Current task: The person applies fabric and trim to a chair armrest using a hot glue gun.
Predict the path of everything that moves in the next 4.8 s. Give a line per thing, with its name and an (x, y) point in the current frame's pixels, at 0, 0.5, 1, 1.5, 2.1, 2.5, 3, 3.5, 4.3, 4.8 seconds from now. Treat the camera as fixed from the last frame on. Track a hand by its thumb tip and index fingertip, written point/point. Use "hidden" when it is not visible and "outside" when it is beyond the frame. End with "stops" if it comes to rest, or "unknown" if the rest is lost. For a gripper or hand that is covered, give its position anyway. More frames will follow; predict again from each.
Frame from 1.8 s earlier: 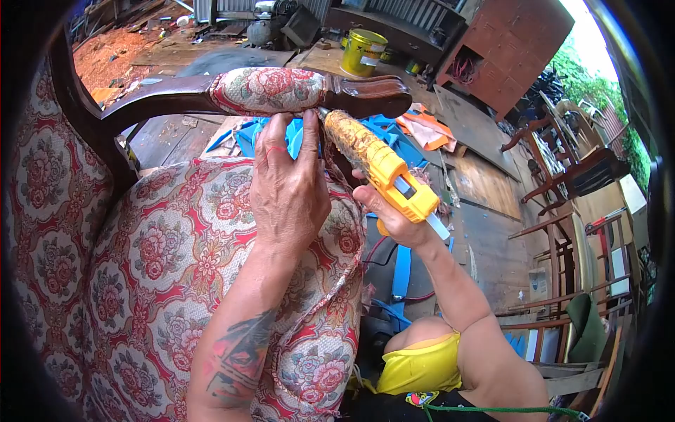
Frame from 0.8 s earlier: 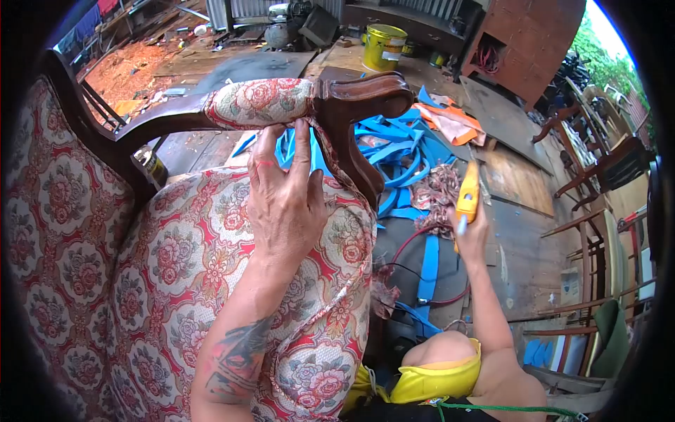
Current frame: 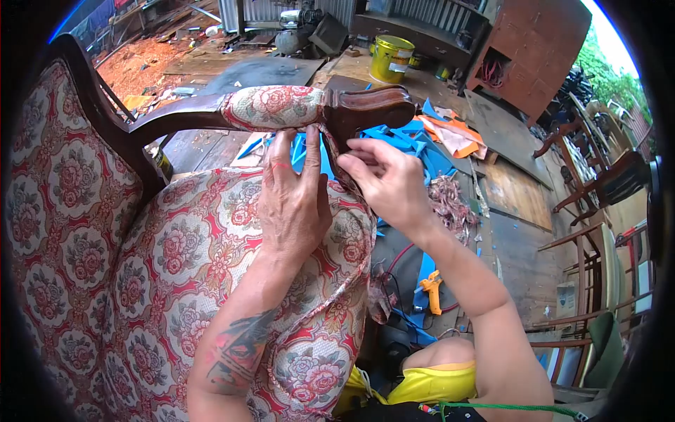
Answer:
floral fabric trim cord: (359, 264) (367, 262) (372, 256) (377, 261) (375, 257) (371, 252) (366, 245) (369, 244) (364, 241) (361, 237)
left hand: (318, 178)/(313, 126) (315, 182)/(311, 128) (315, 184)/(311, 126) (315, 186)/(311, 126) (315, 184)/(310, 126) (316, 185)/(311, 126) (316, 184)/(310, 125) (311, 182)/(313, 125) (313, 163)/(318, 121) (316, 165)/(319, 123)
right hand: (347, 160)/(350, 149) (335, 140)/(331, 142) (341, 140)/(344, 130) (359, 154)/(349, 161) (353, 145)/(335, 131) (361, 143)/(340, 132) (355, 123)/(343, 111) (348, 110)/(340, 101) (335, 109)/(331, 97) (325, 101)/(323, 90)

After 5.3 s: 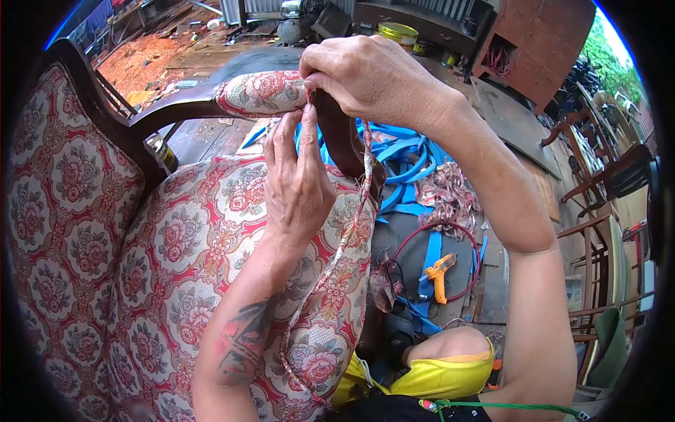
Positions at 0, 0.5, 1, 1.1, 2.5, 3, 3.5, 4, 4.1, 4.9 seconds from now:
right hand: (314, 77)/(315, 68) (321, 82)/(311, 73) (331, 82)/(317, 77) (330, 82)/(316, 76) (323, 70)/(308, 71) (326, 80)/(315, 80) (327, 106)/(311, 91) (323, 103)/(310, 92) (317, 105)/(310, 93) (318, 106)/(311, 93)

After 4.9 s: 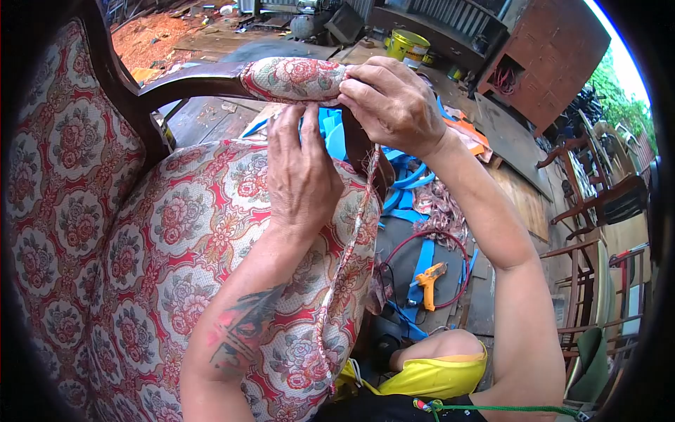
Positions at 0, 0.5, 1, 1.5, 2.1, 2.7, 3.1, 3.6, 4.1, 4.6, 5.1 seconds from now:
left hand: (319, 143)/(320, 97) (322, 160)/(328, 104) (327, 165)/(327, 103) (329, 150)/(320, 101) (323, 150)/(330, 100) (335, 157)/(332, 104) (334, 160)/(331, 105) (328, 160)/(327, 102) (332, 161)/(328, 103) (336, 158)/(335, 102) (333, 159)/(348, 101)
right hand: (348, 100)/(345, 85) (348, 99)/(345, 86) (346, 102)/(344, 84) (345, 103)/(344, 84) (343, 102)/(343, 84) (346, 99)/(345, 84) (345, 100)/(345, 84) (343, 100)/(345, 84) (343, 100)/(345, 84) (345, 101)/(345, 84) (367, 95)/(350, 82)

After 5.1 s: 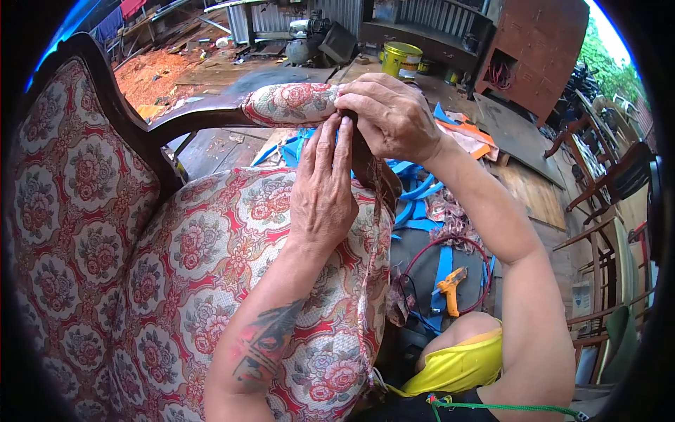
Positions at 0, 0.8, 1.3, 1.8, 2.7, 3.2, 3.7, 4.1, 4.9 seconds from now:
floral fabric trim cord: (376, 227) (371, 301) (375, 304) (385, 231) (381, 224) (380, 232) stops
left hand: (337, 175)/(344, 118) (374, 154)/(342, 109) (381, 148)/(342, 105) (310, 132)/(309, 133) (329, 127)/(324, 126) stops
right hand: (360, 110)/(342, 100) (354, 111)/(346, 98) (356, 110)/(346, 100) (346, 115)/(344, 100) stops

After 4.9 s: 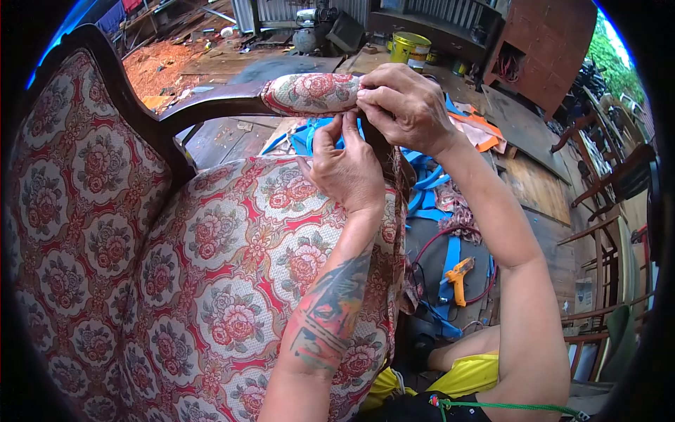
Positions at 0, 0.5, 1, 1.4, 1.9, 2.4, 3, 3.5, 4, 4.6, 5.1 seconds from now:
floral fabric trim cord: (399, 224) (402, 281) stops
left hand: (351, 114)/(342, 117) (396, 145)/(354, 111) (396, 144)/(354, 109) (400, 144)/(356, 108) (400, 143)/(356, 107) (399, 144)/(358, 107) (403, 146)/(360, 105) (402, 144)/(362, 104) (405, 146)/(371, 109) (405, 145)/(361, 106) (405, 143)/(360, 104)
right hand: (365, 105)/(366, 98) (364, 107)/(366, 97) (364, 109)/(365, 97) (367, 107)/(367, 95) (363, 103)/(364, 86) (366, 102)/(367, 91) (363, 106)/(364, 91) (361, 99)/(349, 73) (356, 106)/(323, 80) (363, 110)/(329, 98) (365, 108)/(333, 105)

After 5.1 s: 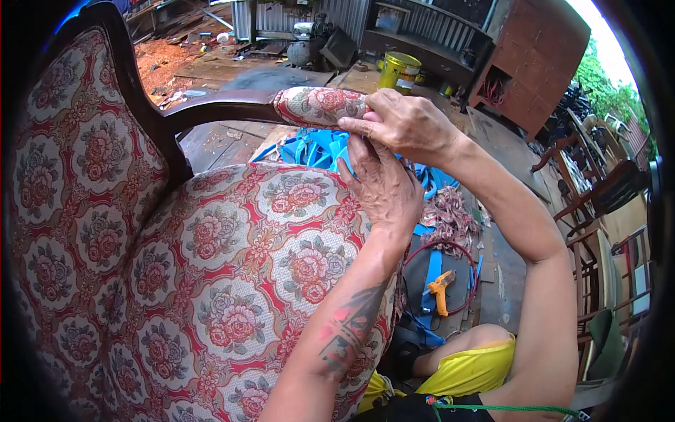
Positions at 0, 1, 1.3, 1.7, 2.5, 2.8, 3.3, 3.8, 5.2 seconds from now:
floral fabric trim cord: (400, 285) (401, 283) (405, 274) (413, 253) (426, 216) (433, 208) (428, 195) (409, 183) (392, 160)
left hand: (401, 158)/(366, 120) (402, 159)/(368, 123) (409, 160)/(371, 121) (415, 165)/(388, 124) (404, 167)/(389, 124) (407, 164)/(389, 124) (401, 170)/(385, 129) (388, 182)/(364, 122) (263, 91)/(248, 68)
right hand: (370, 124)/(342, 119) (365, 120)/(359, 95) (371, 118)/(372, 107) (374, 117)/(376, 106) (375, 120)/(374, 103) (377, 126)/(373, 102) (374, 125)/(372, 105) (373, 119)/(370, 104) (370, 124)/(366, 105)

